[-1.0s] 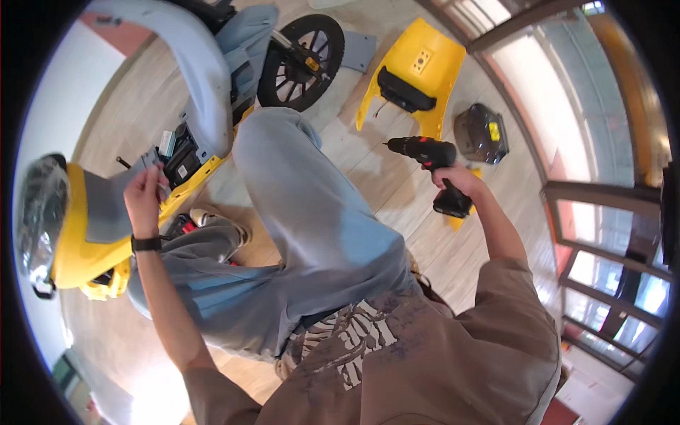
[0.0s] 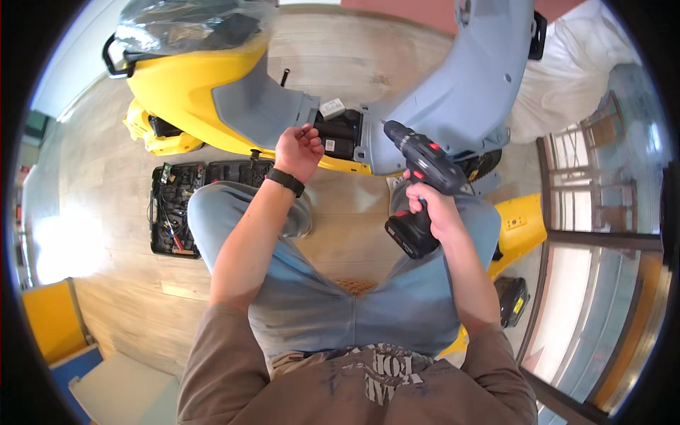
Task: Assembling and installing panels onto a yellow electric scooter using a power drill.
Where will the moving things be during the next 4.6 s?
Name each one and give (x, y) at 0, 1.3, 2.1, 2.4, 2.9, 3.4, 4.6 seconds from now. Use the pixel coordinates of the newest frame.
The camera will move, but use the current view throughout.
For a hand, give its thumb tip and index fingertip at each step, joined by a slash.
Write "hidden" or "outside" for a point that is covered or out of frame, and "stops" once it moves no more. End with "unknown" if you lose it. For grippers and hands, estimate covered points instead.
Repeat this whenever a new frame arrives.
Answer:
black and red cordless drill: (425, 170) (430, 224) (449, 224) (451, 228) (444, 225) (449, 226) (433, 232)
left hand: (302, 126)/(308, 126) (386, 180)/(387, 182) (377, 179)/(377, 180) (389, 176)/(389, 177) (409, 174)/(412, 172) (404, 198)/(402, 198) (393, 222)/(390, 216)
right hand: (410, 188)/(407, 178) (418, 229)/(416, 225) (441, 216)/(437, 218) (444, 224)/(439, 220) (433, 227)/(428, 215) (440, 228)/(436, 219) (418, 240)/(416, 223)

